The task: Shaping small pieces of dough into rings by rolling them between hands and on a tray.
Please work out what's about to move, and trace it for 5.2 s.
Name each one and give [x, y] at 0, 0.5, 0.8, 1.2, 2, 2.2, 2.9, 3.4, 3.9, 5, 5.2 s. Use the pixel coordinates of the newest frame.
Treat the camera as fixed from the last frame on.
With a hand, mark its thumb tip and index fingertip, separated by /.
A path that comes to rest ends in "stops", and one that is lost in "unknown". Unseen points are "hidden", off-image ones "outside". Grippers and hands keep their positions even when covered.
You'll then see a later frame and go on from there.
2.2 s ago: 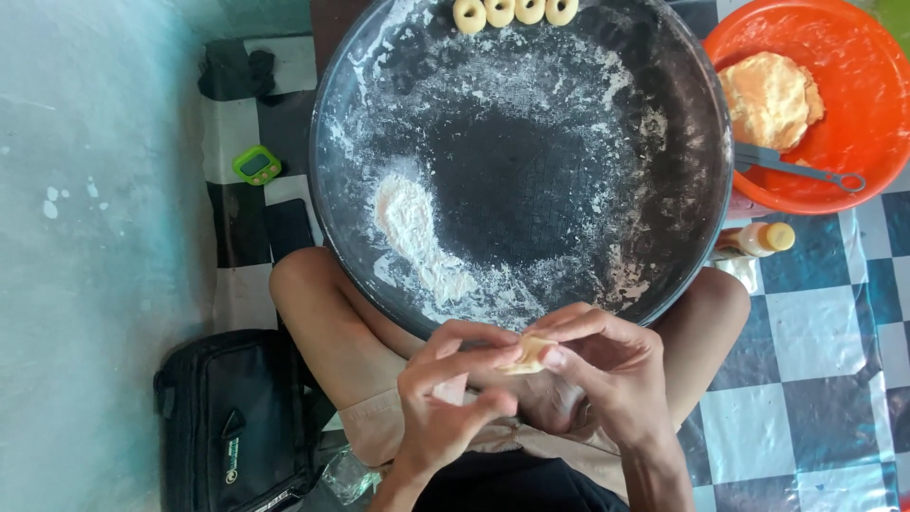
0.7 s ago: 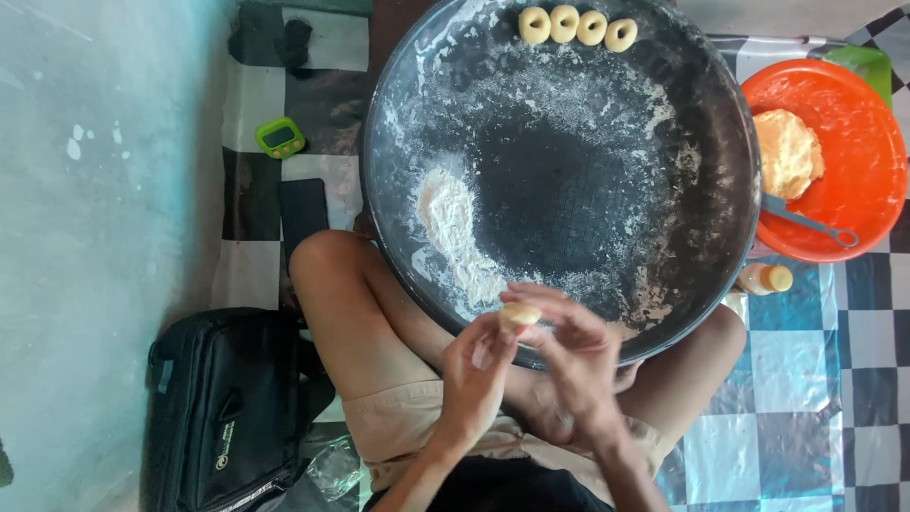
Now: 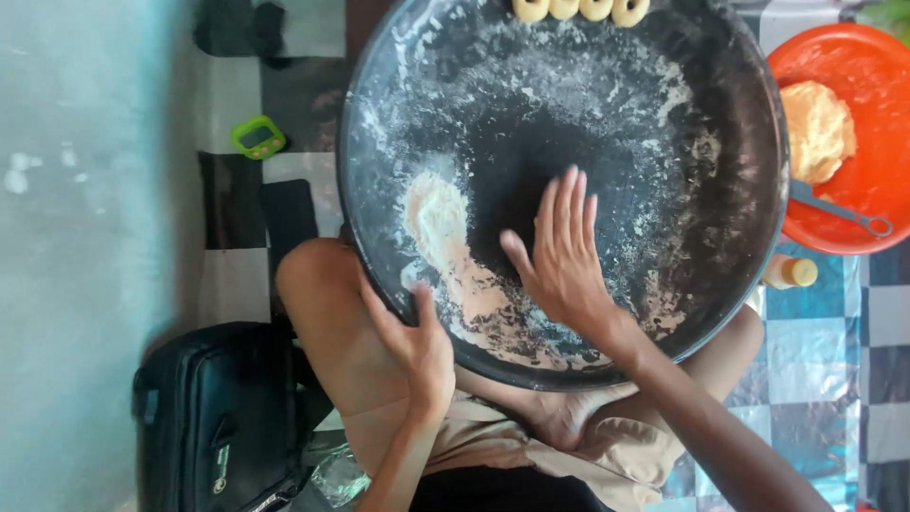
small piece of pale dough: [526, 295] [535, 268] [541, 253] [543, 227] [562, 265] [560, 246] [577, 207] [573, 206] [573, 206] [585, 121] [584, 136]
left hand: [430, 276]/[365, 255] [420, 271]/[363, 251] [423, 277]/[366, 254] [433, 280]/[371, 257] [430, 287]/[367, 260] [434, 288]/[364, 258] [431, 299]/[376, 252] [436, 302]/[380, 257] [436, 297]/[383, 254] [426, 278]/[363, 251] [426, 281]/[359, 255]
right hand: [503, 231]/[551, 180] [502, 86]/[549, 31] [503, 290]/[553, 223] [505, 235]/[550, 171] [504, 325]/[544, 252] [497, 273]/[544, 215] [511, 189]/[539, 133] [629, 23]/outside [623, 26]/outside [507, 60]/[541, 9] [494, 106]/[536, 50]

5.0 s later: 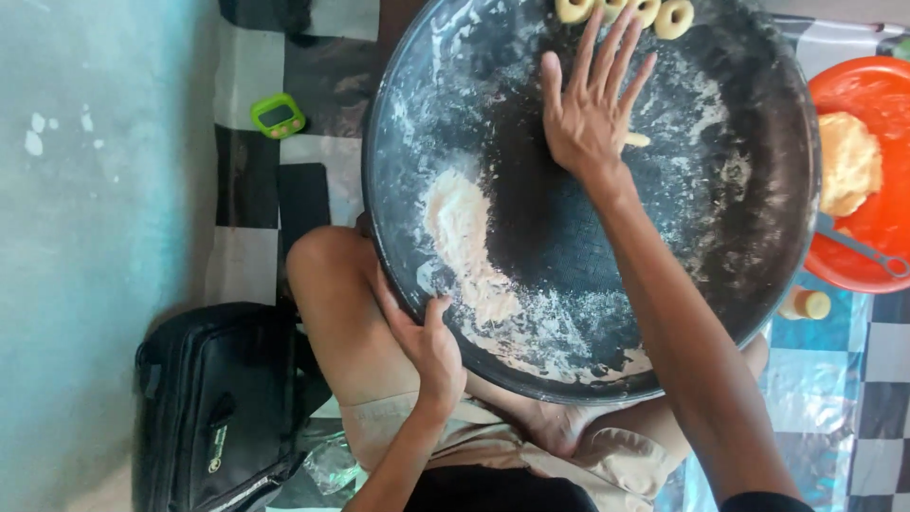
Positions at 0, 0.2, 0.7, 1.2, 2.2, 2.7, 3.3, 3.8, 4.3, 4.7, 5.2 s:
small piece of pale dough: [614, 138] [613, 155] [580, 223] [565, 160] [587, 146] [568, 249] [569, 136] [556, 238] [574, 184] [573, 189] [564, 254]
left hand: [442, 287]/[380, 255] [442, 291]/[375, 259] [443, 297]/[380, 261] [440, 297]/[387, 256] [441, 289]/[384, 254] [441, 303]/[392, 258] [440, 296]/[388, 253] [438, 290]/[375, 254] [442, 285]/[376, 252] [435, 297]/[385, 254] [443, 348]/[373, 308]
right hand: [542, 70]/[581, 20] [525, 117]/[574, 63] [564, 249]/[603, 199] [553, 157]/[606, 102] [490, 84]/[548, 23] [541, 308]/[573, 244] [550, 77]/[593, 20] [515, 284]/[561, 222] [473, 155]/[533, 107] [473, 185]/[529, 123] [574, 268]/[573, 254]

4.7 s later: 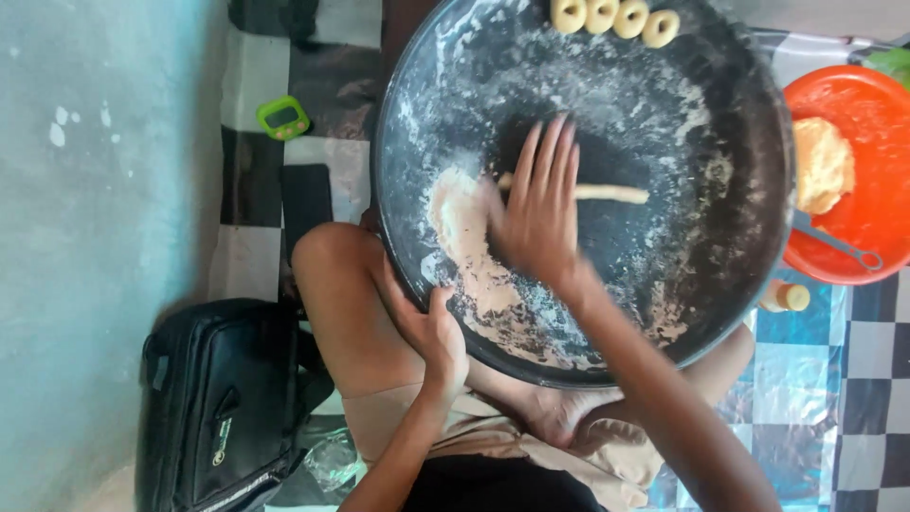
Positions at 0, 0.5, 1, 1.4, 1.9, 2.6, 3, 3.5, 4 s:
small piece of pale dough: [577, 191] [574, 257] [621, 337] [638, 369] [627, 362] [631, 364] [596, 363] [618, 412] [619, 397]
left hand: [445, 292]/[396, 250] [455, 338]/[386, 299] [578, 331]/[613, 304] [614, 377]/[641, 376] [609, 382]/[628, 403] [609, 395]/[637, 371] [598, 389]/[620, 359] [616, 433]/[616, 390] [617, 432]/[605, 359]
right hand: [482, 185]/[536, 128] [580, 265]/[578, 251] [637, 369]/[627, 299] [651, 348]/[641, 304] [653, 379]/[599, 320] [635, 377]/[656, 320] [621, 419]/[607, 366] [623, 419]/[630, 388] [626, 414]/[631, 374]

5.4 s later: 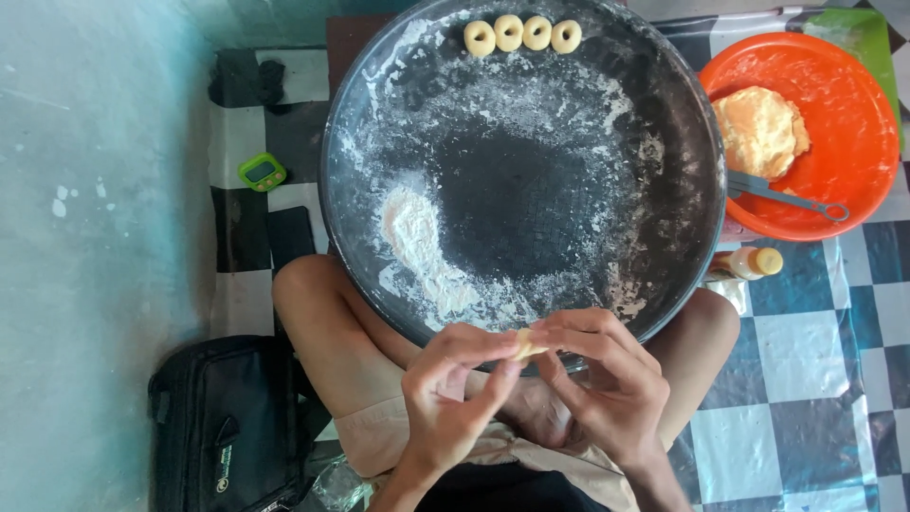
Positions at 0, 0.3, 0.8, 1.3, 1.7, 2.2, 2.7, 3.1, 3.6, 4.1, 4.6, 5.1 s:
small piece of pale dough: [526, 344] [520, 357] [512, 334] [504, 331] [497, 337] [526, 356] [523, 357] [521, 363] [515, 351] [508, 252] [506, 244] [504, 236]
left hand: [518, 369]/[511, 348] [512, 364]/[509, 337] [508, 356]/[498, 345] [513, 360]/[482, 307] [505, 363]/[498, 317] [509, 366]/[510, 343] [503, 366]/[512, 343] [509, 367]/[521, 333] [505, 357]/[503, 338] [396, 267]/[331, 257] [387, 253]/[333, 225] [387, 255]/[332, 229]
right hand: [533, 367]/[537, 338] [527, 378]/[525, 347] [531, 369]/[541, 346] [533, 357]/[537, 342] [546, 361]/[540, 315] [546, 365]/[534, 337] [552, 380]/[542, 354] [549, 393]/[539, 363] [522, 375]/[517, 330] [520, 268]/[511, 234] [454, 112]/[487, 63] [474, 277]/[505, 213]

